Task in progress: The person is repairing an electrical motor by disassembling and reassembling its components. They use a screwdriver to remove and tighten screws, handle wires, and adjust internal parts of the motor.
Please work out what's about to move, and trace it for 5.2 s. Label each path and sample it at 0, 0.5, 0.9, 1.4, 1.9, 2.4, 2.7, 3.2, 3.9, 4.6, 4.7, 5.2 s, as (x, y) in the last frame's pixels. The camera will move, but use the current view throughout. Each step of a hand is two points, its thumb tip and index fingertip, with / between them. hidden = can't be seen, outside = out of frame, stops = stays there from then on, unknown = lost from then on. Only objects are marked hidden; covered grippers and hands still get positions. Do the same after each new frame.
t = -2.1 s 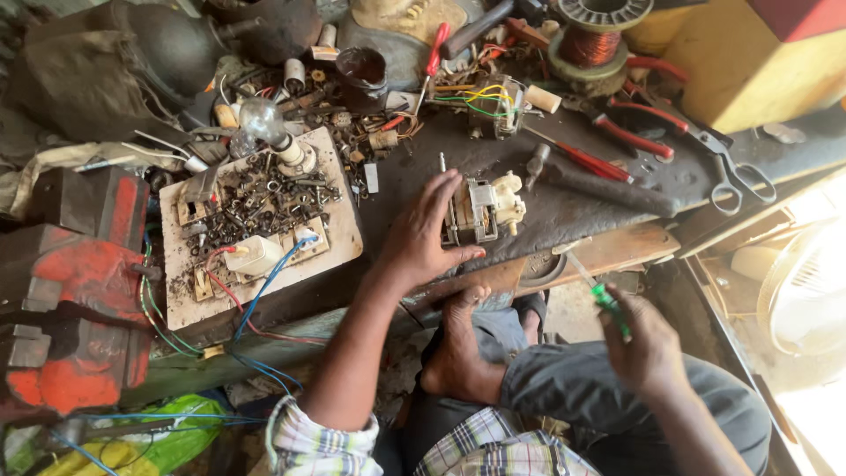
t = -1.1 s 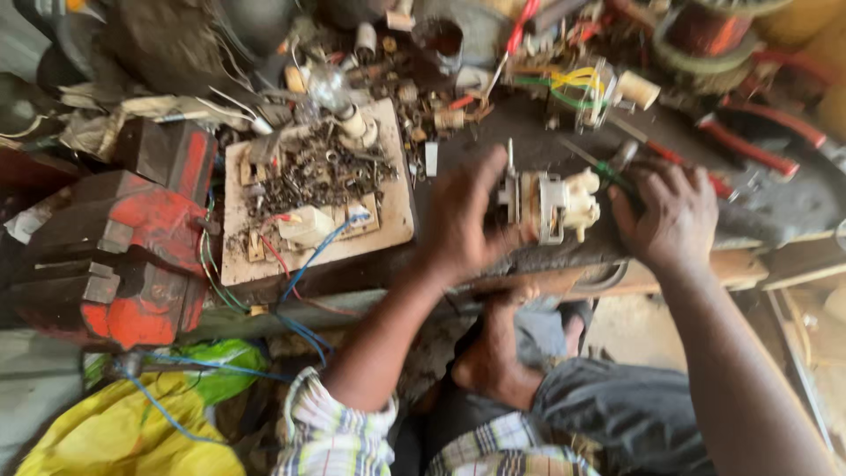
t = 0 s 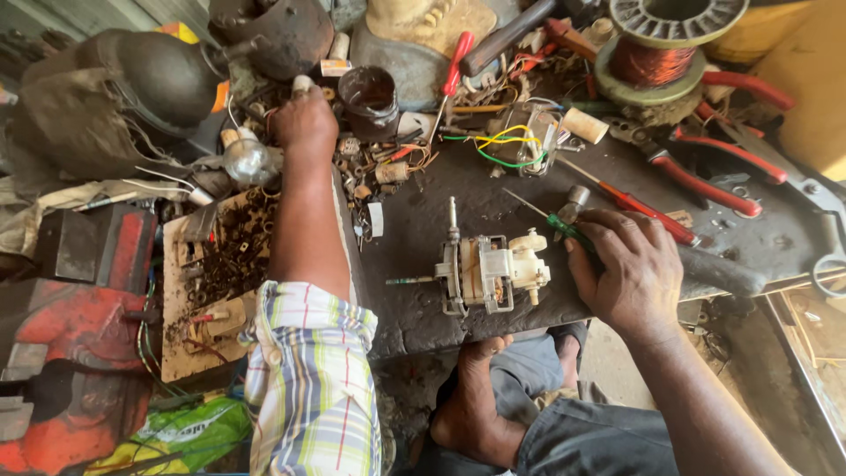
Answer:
fan motor with white plastic gearbox: (489, 272) (489, 272) (489, 272) (489, 272) (489, 272) (489, 272) (489, 272) (513, 299) (507, 301) (512, 302) stops
metal tube spanner with holes: hidden (356, 106) (565, 444) (582, 469) (583, 466) (580, 459) (558, 451) (556, 412) (553, 354) (719, 379) (690, 377) (592, 370)
left hand: (316, 103)/(310, 91) (323, 82)/(318, 67) (505, 446)/(522, 415) (533, 474)/(552, 433) (535, 467)/(538, 403) (545, 468)/(549, 411) (541, 448)/(536, 405) (519, 343)/(470, 270) (525, 354)/(456, 286) (525, 350)/(464, 294) (527, 352)/(466, 294) (533, 351)/(487, 289)
right hand: (573, 240)/(584, 222) (600, 264)/(617, 244) outside/(637, 446) outside/(621, 469) outside/(629, 460) outside/(612, 456) outside outside (553, 391)/(539, 375) (678, 417)/(653, 389) (602, 386)/(591, 374) (607, 410)/(590, 405)

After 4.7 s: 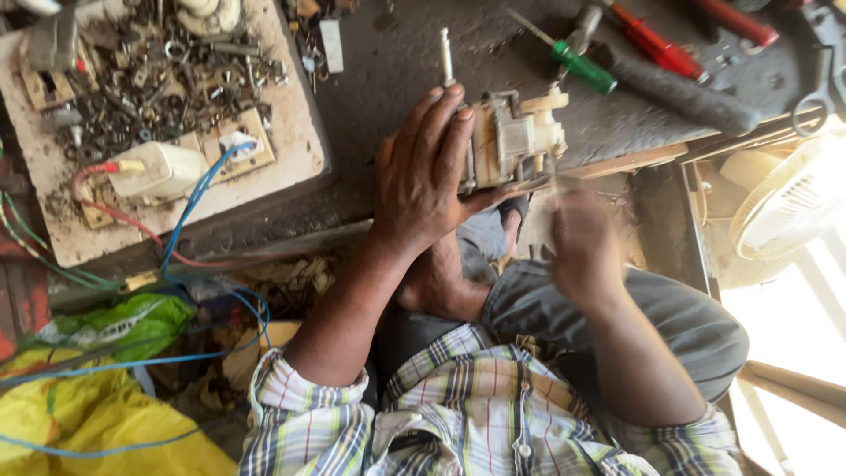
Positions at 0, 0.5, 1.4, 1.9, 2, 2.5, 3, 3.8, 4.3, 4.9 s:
fan motor with white plastic gearbox: (508, 139) (512, 143) (487, 129) (489, 125) (489, 119) (490, 111) (492, 112) (474, 94) (486, 126) (486, 126)
metal tube spanner with holes: (687, 203) (568, 217) (525, 216) (526, 174) (528, 216) (517, 215) (509, 310) (551, 242) (595, 354) outside
left hand: (515, 194)/(460, 114) (524, 191)/(484, 110) (470, 194)/(422, 105) (470, 198)/(437, 115) (469, 195)/(438, 113) (469, 188)/(439, 117) (462, 185)/(440, 121) (458, 172)/(407, 95) (555, 405)/(556, 353) outside
right hand: (593, 223)/(576, 215) (580, 253)/(561, 252) (536, 236)/(541, 216) (529, 196)/(537, 181) (520, 225)/(529, 210) (529, 239)/(536, 222) (513, 261)/(517, 252) (557, 272)/(542, 266) (607, 389)/(599, 368) outside

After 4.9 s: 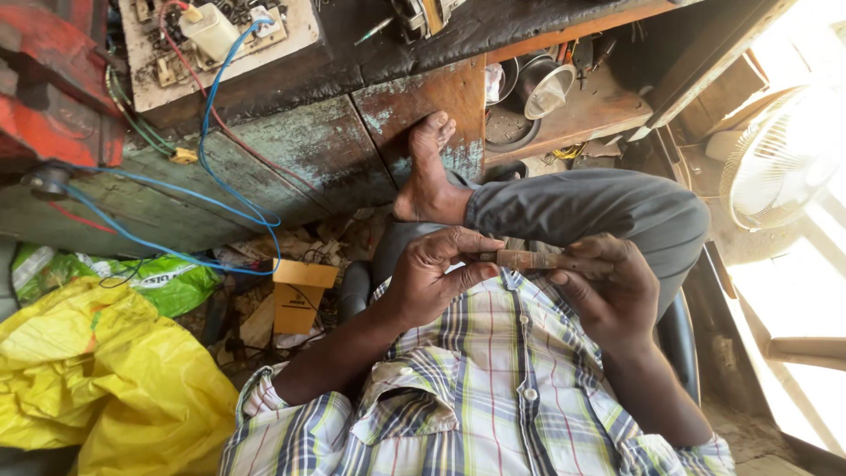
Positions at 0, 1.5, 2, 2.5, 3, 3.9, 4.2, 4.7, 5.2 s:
metal tube spanner with holes: (535, 260) (467, 177) (374, 125) (330, 72) (323, 66) (348, 54) (347, 52) stops
left hand: (493, 272)/(498, 249) (467, 192)/(475, 186) (367, 132)/(369, 112) (322, 87)/(318, 59) (316, 81)/(310, 53) (338, 69)/(335, 46) (342, 64)/(334, 43) (338, 62)/(332, 48) (336, 68)/(327, 59)
right hand: (559, 277)/(581, 249) (464, 206)/(474, 187) (463, 190)/(464, 165) (456, 197)/(459, 173) stops

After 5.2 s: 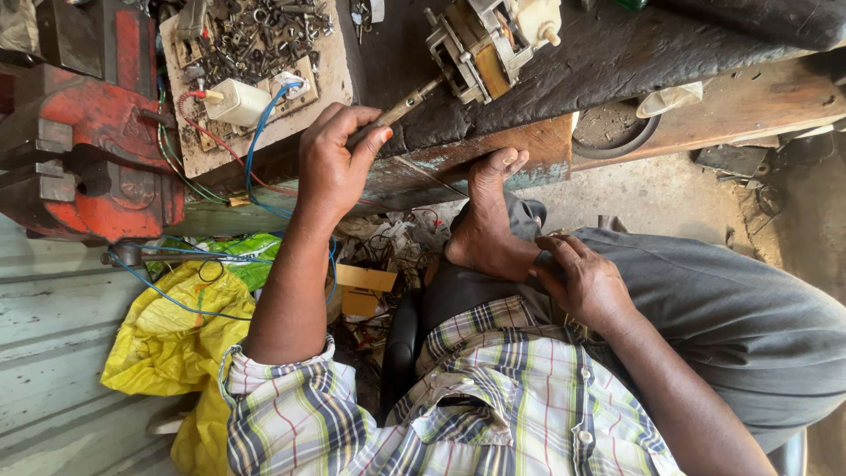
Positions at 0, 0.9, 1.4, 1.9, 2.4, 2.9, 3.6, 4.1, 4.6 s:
metal tube spanner with holes: (394, 114) (384, 123) (394, 123) (392, 127) (387, 134) (397, 132) (389, 131) (373, 142) (471, 181)
left hand: (387, 130)/(375, 120) (386, 138)/(373, 125) (391, 132)/(386, 128) (385, 158)/(368, 125) (370, 160)/(357, 145) (367, 149)/(365, 153) (371, 152)/(357, 143) (350, 167)/(343, 164) (489, 254)/(500, 256)
right hand: (534, 273)/(542, 238) (536, 271)/(542, 240) (536, 269)/(543, 240) (540, 268)/(545, 241) (537, 272)/(540, 246) (539, 276)/(542, 248) (543, 275)/(549, 250) (553, 281)/(560, 256) (560, 304)/(559, 271)

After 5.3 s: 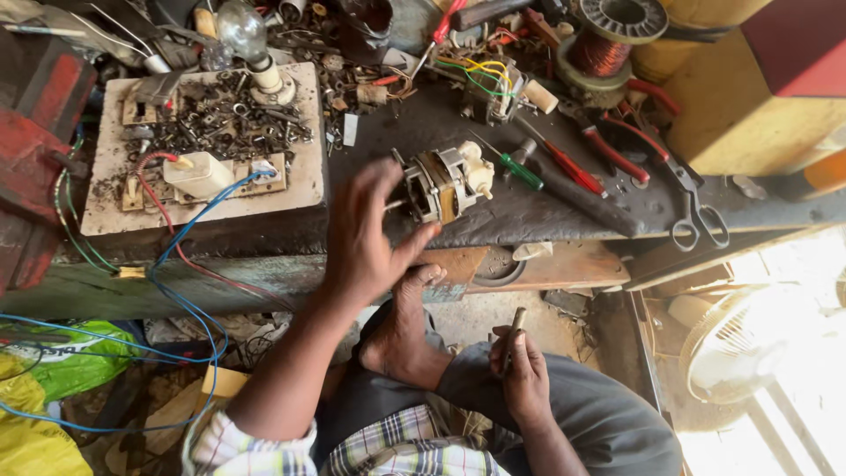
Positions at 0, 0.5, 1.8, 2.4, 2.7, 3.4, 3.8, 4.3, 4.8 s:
metal tube spanner with holes: (513, 336) (498, 325) (498, 313) (560, 92) hidden hidden hidden hidden hidden
left hand: (439, 224)/(401, 173) (449, 221)/(400, 155) (441, 217)/(391, 155) (441, 219)/(392, 160) stops
right hand: (520, 335)/(497, 332) (495, 335)/(484, 331) (501, 332)/(495, 315) (568, 87)/(573, 90) (541, 94)/(537, 113) (533, 106)/(538, 101) (539, 103)/(546, 118) (545, 96)/(545, 103) (545, 94)/(543, 116)

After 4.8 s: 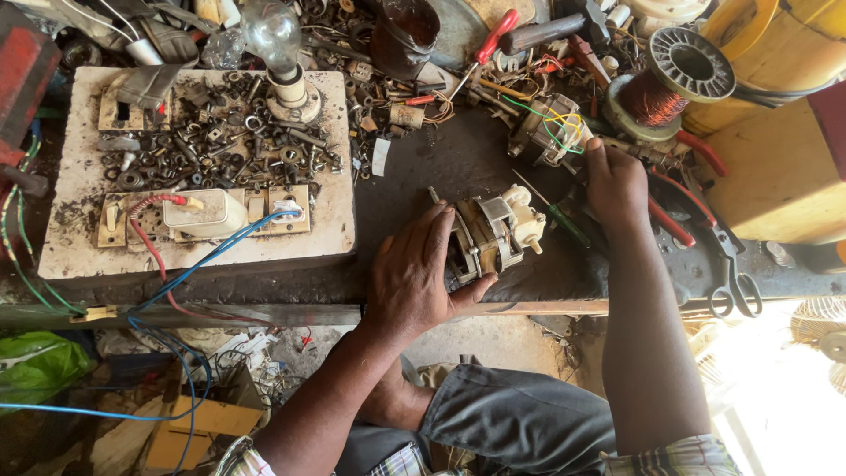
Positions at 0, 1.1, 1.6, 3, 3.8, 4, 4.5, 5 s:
fan motor with white plastic gearbox: (492, 237) (493, 234) (498, 232) (507, 229) (505, 239) (503, 249) (511, 255) (497, 251)
left hand: (492, 277)/(445, 205) (495, 276)/(447, 207) (501, 278)/(455, 209) (504, 275)/(458, 204) (504, 280)/(459, 209) (502, 286)/(457, 216) (504, 295)/(459, 219) (495, 289)/(451, 212)
right hand: (593, 140)/(583, 160) (590, 146)/(585, 167) (584, 156)/(595, 149) unknown

